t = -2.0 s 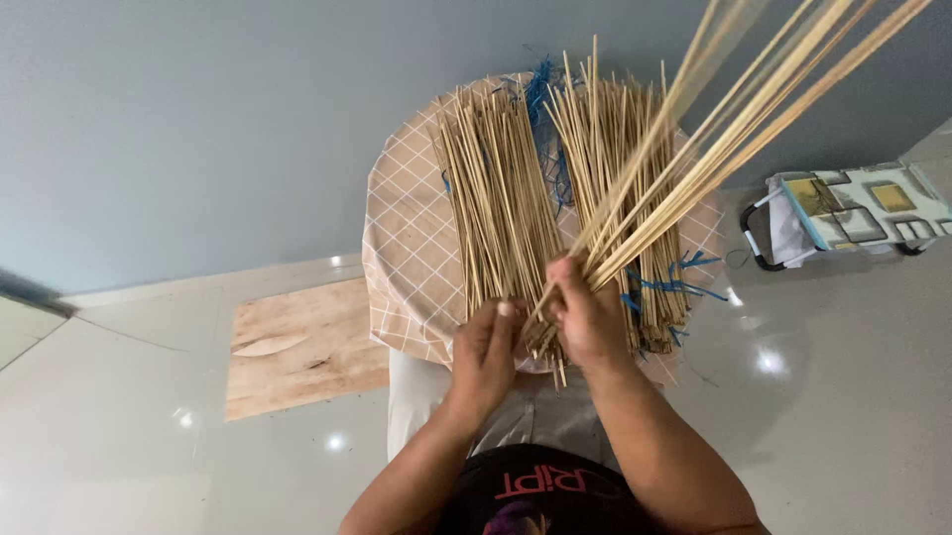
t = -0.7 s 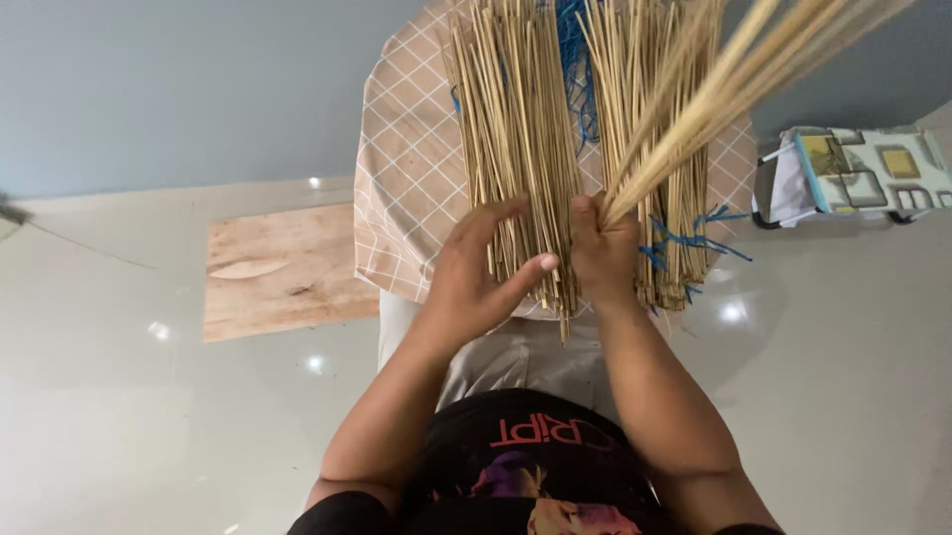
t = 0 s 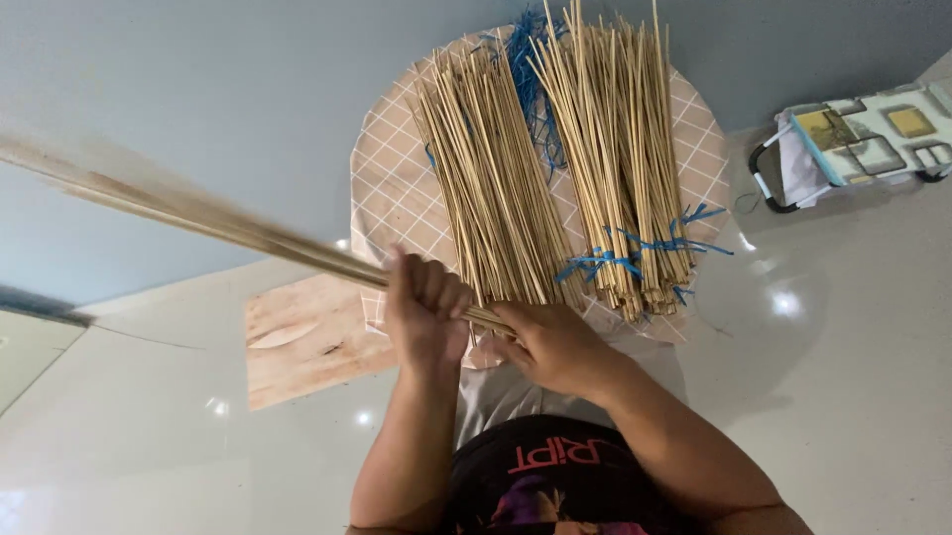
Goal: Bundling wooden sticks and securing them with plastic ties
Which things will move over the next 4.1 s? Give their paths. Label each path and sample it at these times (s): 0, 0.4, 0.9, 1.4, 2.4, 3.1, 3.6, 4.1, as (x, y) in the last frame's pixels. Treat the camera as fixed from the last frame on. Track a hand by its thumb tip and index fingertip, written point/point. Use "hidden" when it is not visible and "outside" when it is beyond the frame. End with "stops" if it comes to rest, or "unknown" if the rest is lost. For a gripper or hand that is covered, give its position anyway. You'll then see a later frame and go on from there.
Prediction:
bundle of wooden sticks: (245, 235) (281, 253) (275, 246) (291, 143) (363, 327) (376, 314) (433, 312) (462, 324)
blue plastic tie: hidden hidden hidden hidden (530, 105) (531, 42) outside hidden
left hand: (387, 251)/(413, 295) (368, 259)/(406, 289) (382, 273)/(411, 308) (424, 303)/(372, 258) (444, 237)/(438, 254) (444, 244)/(445, 269) (508, 270)/(496, 289) (548, 298)/(528, 309)
right hand: (496, 342)/(483, 313) (517, 326)/(514, 274) (484, 348)/(488, 343) (503, 334)/(508, 361) (540, 104)/(535, 121) (539, 34)/(538, 30) outside outside

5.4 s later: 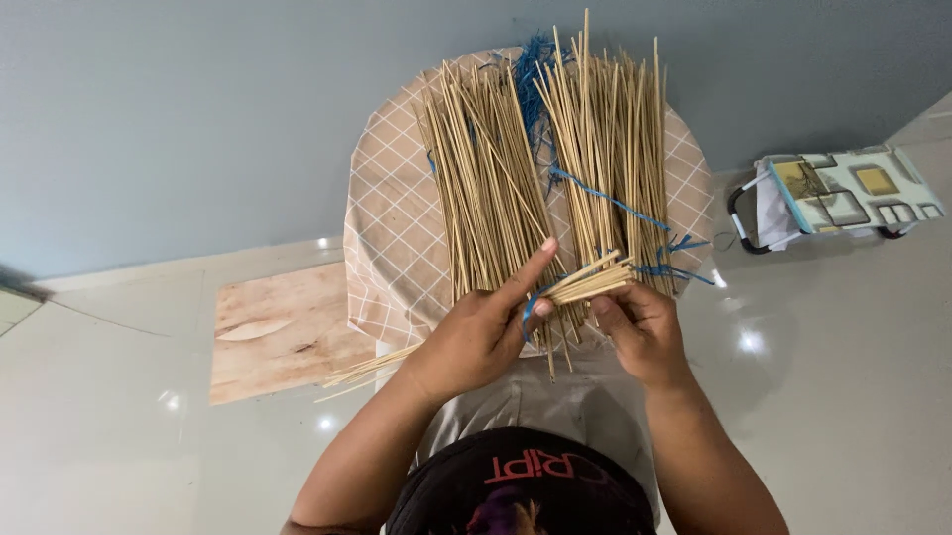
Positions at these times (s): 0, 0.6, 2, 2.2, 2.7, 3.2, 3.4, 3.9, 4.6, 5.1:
bundle of wooden sticks: (476, 327) (423, 351) (372, 355) (369, 325) (527, 196) (514, 203) (511, 199) (506, 203) (515, 219) (512, 226)
blue plastic tie: (533, 305) (555, 334) (514, 334) (543, 340) (568, 327) (536, 321) (527, 313) (520, 305) (528, 298) (525, 305)
left hand: (540, 311)/(551, 241) (547, 329)/(556, 304) (506, 340)/(505, 336) (542, 342)/(546, 320) (578, 334)/(582, 332) (542, 331)/(541, 305) (528, 323)/(524, 296) (511, 307)/(514, 299) (522, 311)/(522, 305) (520, 318)/(520, 312)
right hand: (597, 297)/(590, 306) (599, 378)/(587, 368) (512, 368)/(511, 358) (548, 358)/(540, 349) (576, 346)/(570, 340) (549, 323)/(542, 321) (540, 315)/(531, 312) (538, 313)/(522, 306) (526, 305)/(526, 300) (525, 311)/(521, 306)

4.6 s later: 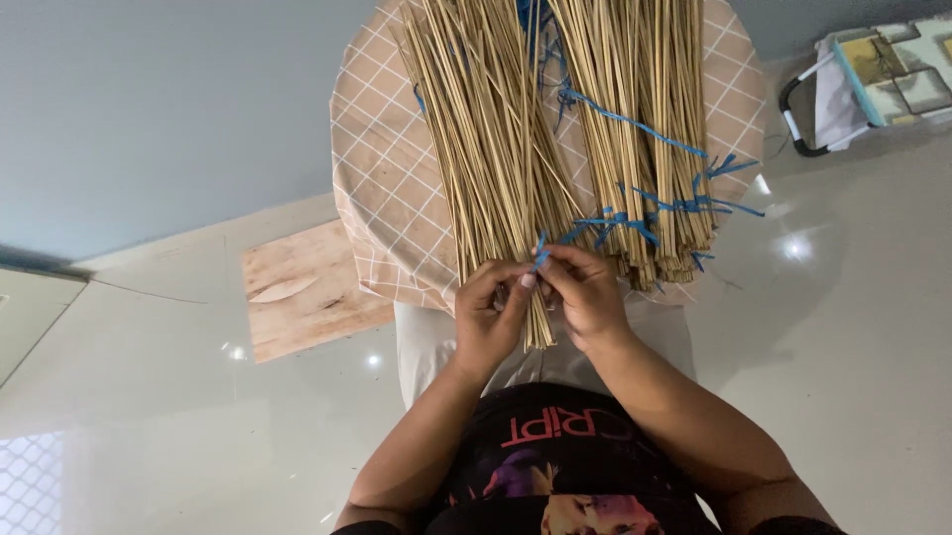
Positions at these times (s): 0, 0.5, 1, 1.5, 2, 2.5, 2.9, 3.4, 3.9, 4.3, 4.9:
bundle of wooden sticks: (518, 163) (514, 172) (518, 175) (520, 175) (525, 174) (517, 168) (470, 160) (282, 121) (262, 231) (533, 103) (638, 103)
blue plastic tie: (540, 256) (537, 265) (534, 284) (540, 285) (544, 279) (560, 288) (507, 315) (432, 245) (471, 324) (590, 275) (658, 196)
left hand: (532, 275)/(532, 267) (531, 280)/(531, 274) (525, 283)/(517, 276) (532, 286)/(527, 253) (501, 276)/(510, 283) (542, 229)/(567, 238) (524, 250)/(521, 237) (391, 173)/(411, 221) (413, 226)/(436, 277) (478, 275)/(518, 215) (482, 217)/(450, 212)
right hand: (539, 262)/(539, 256) (538, 271)/(532, 265) (542, 283)/(536, 280) (544, 275)/(540, 272) (594, 280)/(588, 278) (602, 283)/(594, 277) (637, 300)/(603, 289) (606, 303)/(578, 301) (559, 323)/(542, 297) (613, 311)/(586, 316) (652, 231)/(671, 209)

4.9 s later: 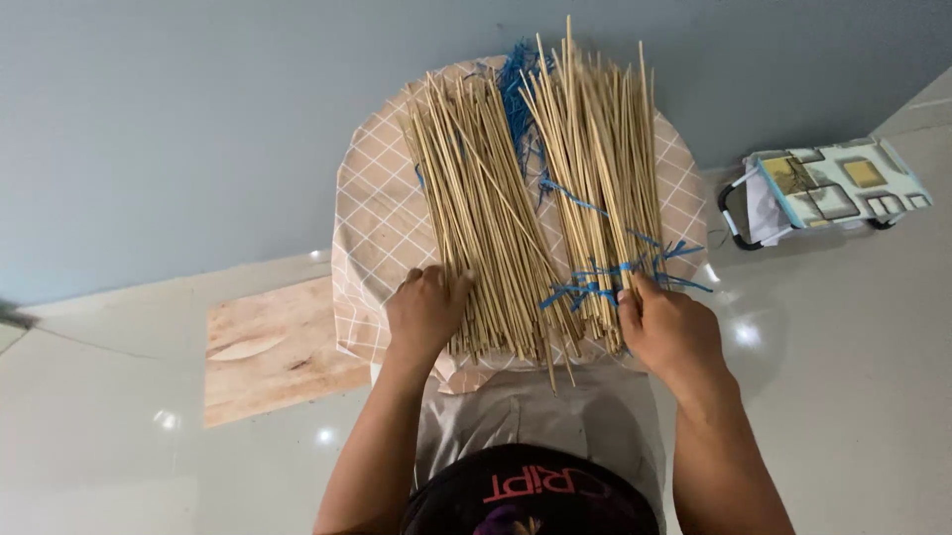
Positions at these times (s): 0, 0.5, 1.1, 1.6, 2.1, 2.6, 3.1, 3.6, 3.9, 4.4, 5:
second bundle of wooden sticks: (443, 223) (432, 232) (428, 219) (555, 193) (606, 205) (554, 189) (442, 198) (529, 206) (555, 208) (504, 217) (264, 161)
left hand: (472, 279)/(441, 274) (439, 278)/(437, 286) (422, 305)/(430, 300) (509, 332)/(521, 352) (504, 336)/(513, 354) (493, 330)/(502, 326) (411, 308)/(421, 301) (489, 326)/(490, 318) (494, 327)/(499, 323) (508, 373)/(492, 332) (388, 235)/(399, 267)
right hand: (621, 298)/(636, 281) (614, 324)/(622, 295) (581, 333)/(578, 306) (527, 309)/(510, 315) (571, 306)/(553, 296) (554, 308)/(538, 293) (510, 227)/(512, 216) (498, 294)/(485, 295) (513, 297)/(492, 287) (509, 345)/(500, 351) (548, 264)/(536, 252)

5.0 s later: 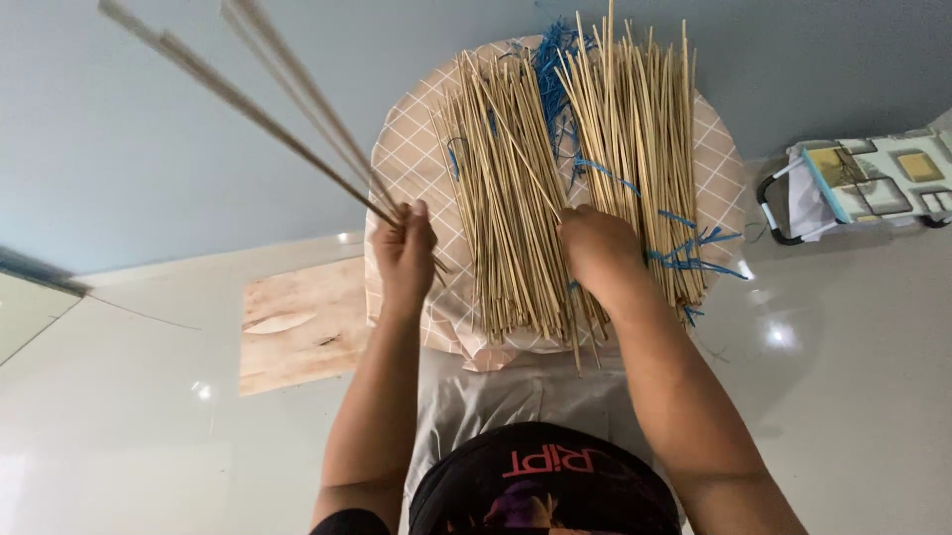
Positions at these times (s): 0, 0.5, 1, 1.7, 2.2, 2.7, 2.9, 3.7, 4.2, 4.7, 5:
second bundle of wooden sticks: (305, 134) (308, 139) (225, 272) (300, 120) (301, 133) (226, 165) (248, 145) (227, 150) (293, 130) (221, 220) (243, 158)
left hand: (419, 209)/(429, 240) (448, 226)/(442, 234) (355, 230)/(384, 228) (412, 221)/(423, 250) (441, 230)/(441, 244) (382, 222)/(404, 233) (415, 228)/(426, 252) (387, 223)/(414, 235) (432, 227)/(440, 257) (396, 220)/(419, 215) (417, 226)/(425, 250)
right hand: (575, 245)/(564, 233) (564, 224)/(557, 218) (517, 268)/(529, 267) (527, 273)/(530, 264) (545, 243)/(535, 237) (543, 259)/(556, 253) (552, 265)/(554, 259) (510, 262)/(521, 271) (525, 240)/(523, 236) (505, 256)/(508, 265) (511, 260)/(523, 263)

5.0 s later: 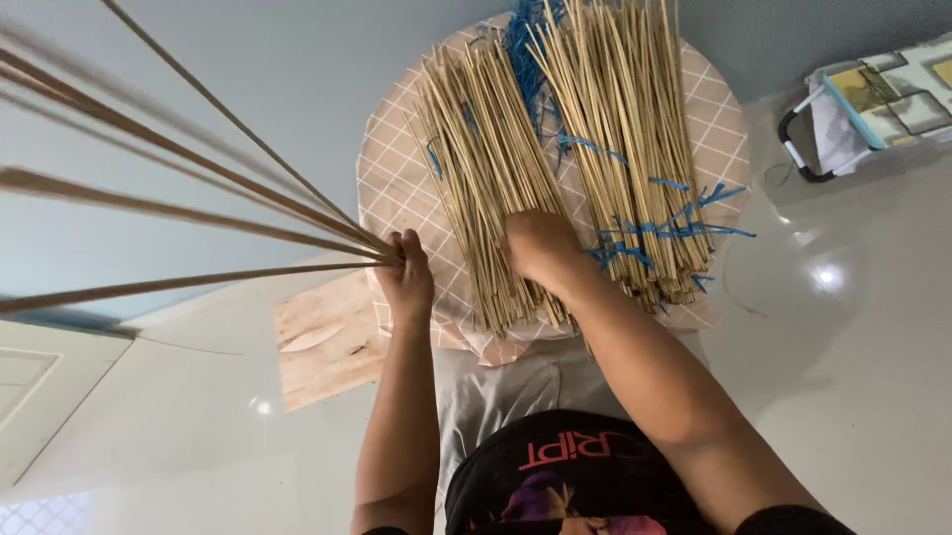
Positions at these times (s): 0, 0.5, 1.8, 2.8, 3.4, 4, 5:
second bundle of wooden sticks: (223, 193) (277, 144) (289, 128) (207, 237) (312, 134) (693, 138) (246, 278)
left hand: (406, 231)/(418, 254) (438, 228)/(444, 239) (418, 225)/(440, 260) (389, 240)/(416, 248) (429, 221)/(440, 257) (568, 320)/(545, 327) (368, 271)/(409, 310)
right hand: (506, 251)/(520, 251) (502, 234)/(502, 232) (519, 252)/(523, 250) (477, 263)/(486, 257) (526, 239)/(524, 219) (586, 232)/(565, 258) (522, 332)/(514, 315)

